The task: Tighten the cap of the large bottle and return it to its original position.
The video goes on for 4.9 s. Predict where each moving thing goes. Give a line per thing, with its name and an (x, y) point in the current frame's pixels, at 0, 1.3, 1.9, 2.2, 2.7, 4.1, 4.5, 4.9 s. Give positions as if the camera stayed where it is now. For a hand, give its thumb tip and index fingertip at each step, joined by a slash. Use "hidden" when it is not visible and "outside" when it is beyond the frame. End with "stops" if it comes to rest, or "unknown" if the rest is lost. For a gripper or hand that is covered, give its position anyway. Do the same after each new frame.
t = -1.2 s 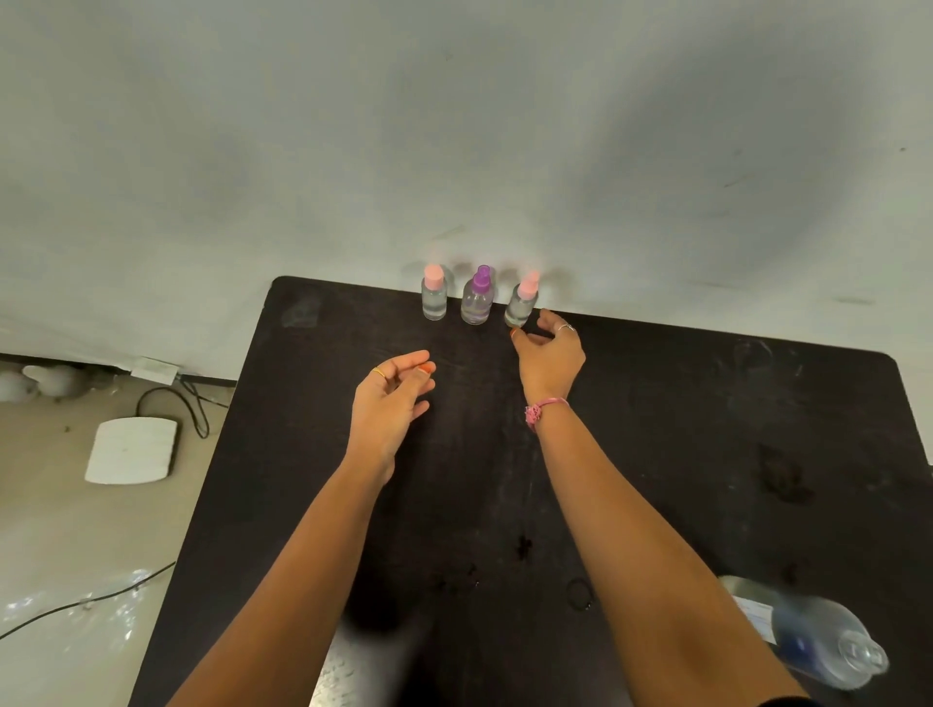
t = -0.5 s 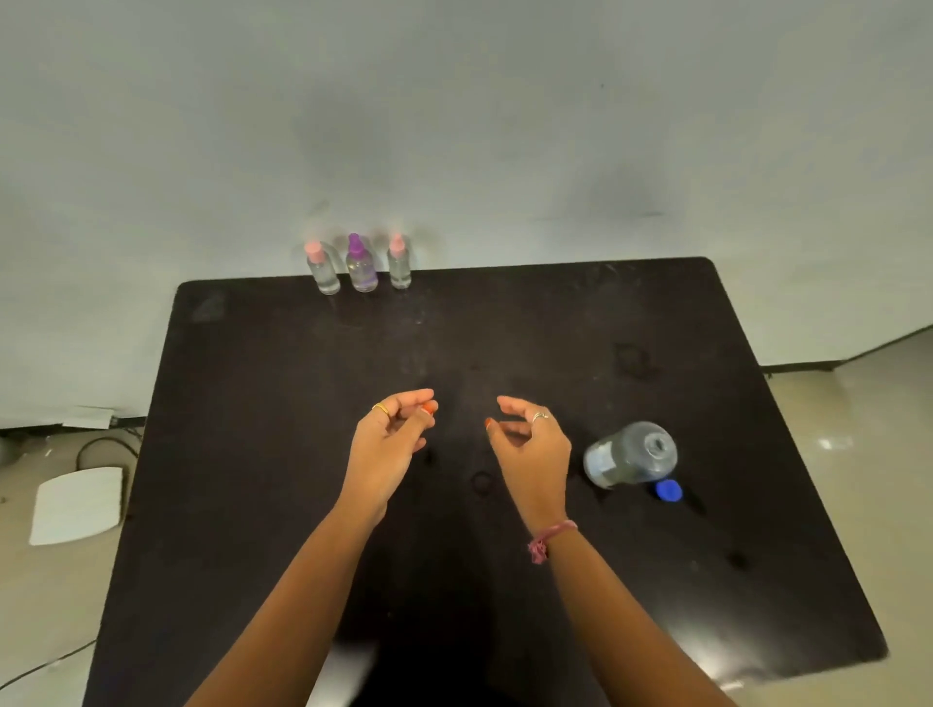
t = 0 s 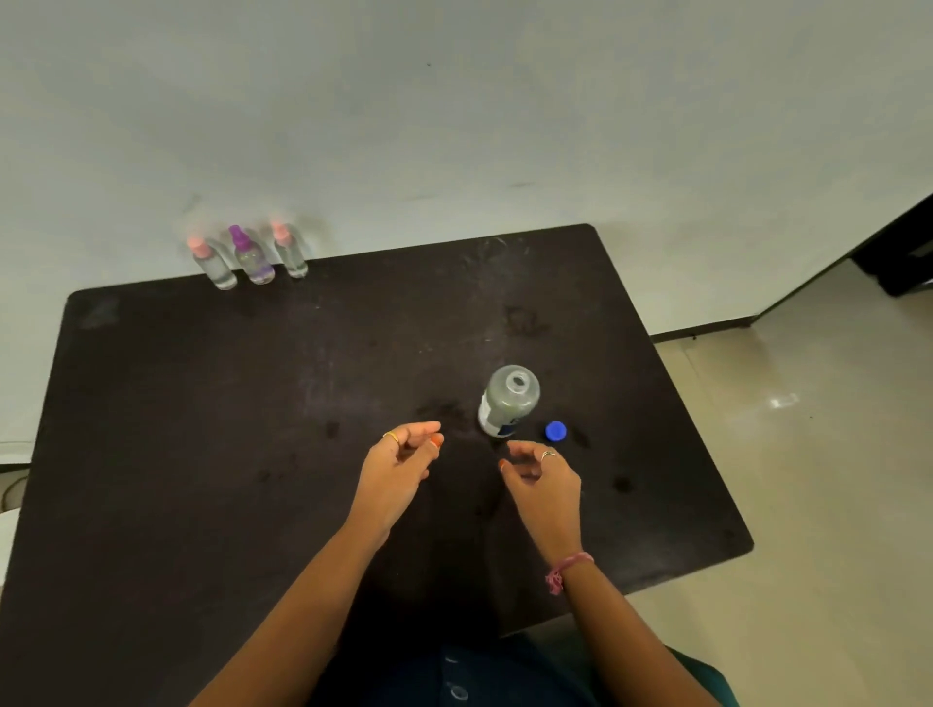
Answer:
large clear Renu bottle: (507, 401) (508, 375) (536, 286) (568, 239) (561, 188) (562, 177) (557, 174) (551, 180)
blue bottle cap: (555, 431) (575, 376) (632, 193) (652, 99) (629, 19) outside (618, 8) (605, 23)
left hand: (433, 443)/(438, 424) (535, 400)/(486, 357) (571, 327)/(499, 263) (603, 284)/(522, 208) (605, 229)/(513, 148) (605, 216)/(508, 137) (598, 214)/(500, 135) (589, 217)/(492, 145)
right hand: (503, 465)/(507, 447) (569, 388)/(574, 360) (644, 210)/(644, 171) (681, 108)/(658, 39) (632, 18)/outside outside (636, 6)/outside outside

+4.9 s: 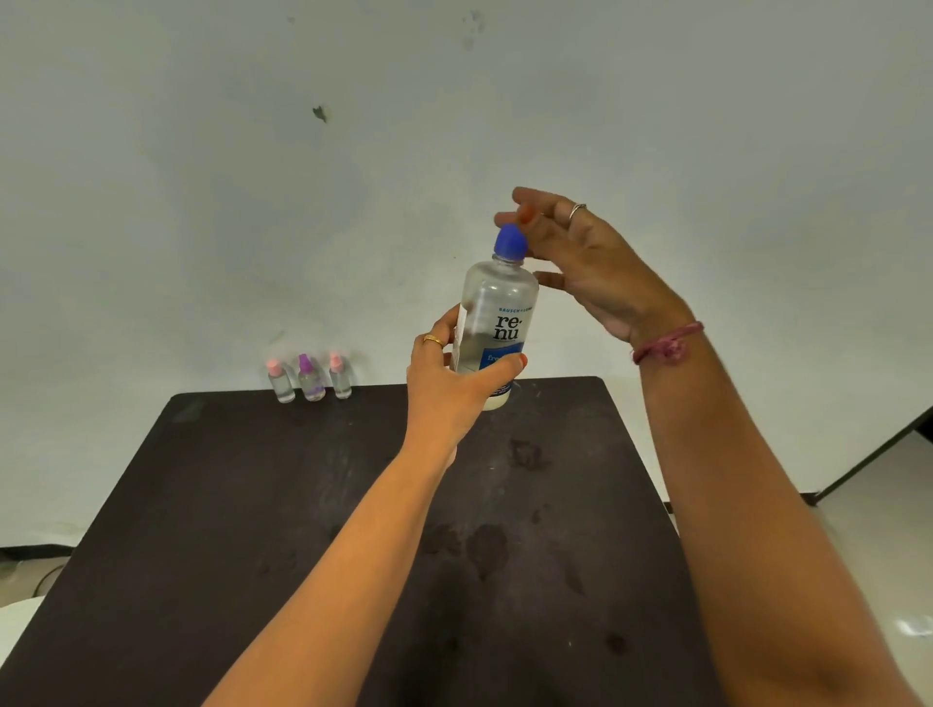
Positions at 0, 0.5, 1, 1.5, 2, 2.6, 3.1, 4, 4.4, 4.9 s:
large clear Renu bottle: (496, 327) (498, 341) (497, 347) (494, 348) (494, 352) (494, 357) (495, 356) (511, 361) (523, 377) (528, 390)
blue bottle cap: (510, 243) (514, 261) (514, 268) (512, 271) (511, 277) (511, 286) (501, 291) (513, 325) (524, 349) (533, 367)
left hand: (518, 351)/(460, 304) (521, 366)/(463, 323) (519, 369)/(461, 325) (517, 373)/(459, 329) (517, 375)/(459, 331) (519, 380)/(463, 337) (519, 374)/(474, 338) (518, 374)/(493, 355) (527, 389)/(507, 371) (529, 404)/(508, 384)
right hand: (512, 222)/(504, 209) (485, 263)/(495, 242) (471, 269)/(504, 253) (472, 272)/(507, 254) (474, 280)/(500, 265) (482, 291)/(506, 276) (506, 349)/(525, 318) (537, 380)/(530, 353) (543, 396)/(539, 373) (546, 410)/(543, 385)

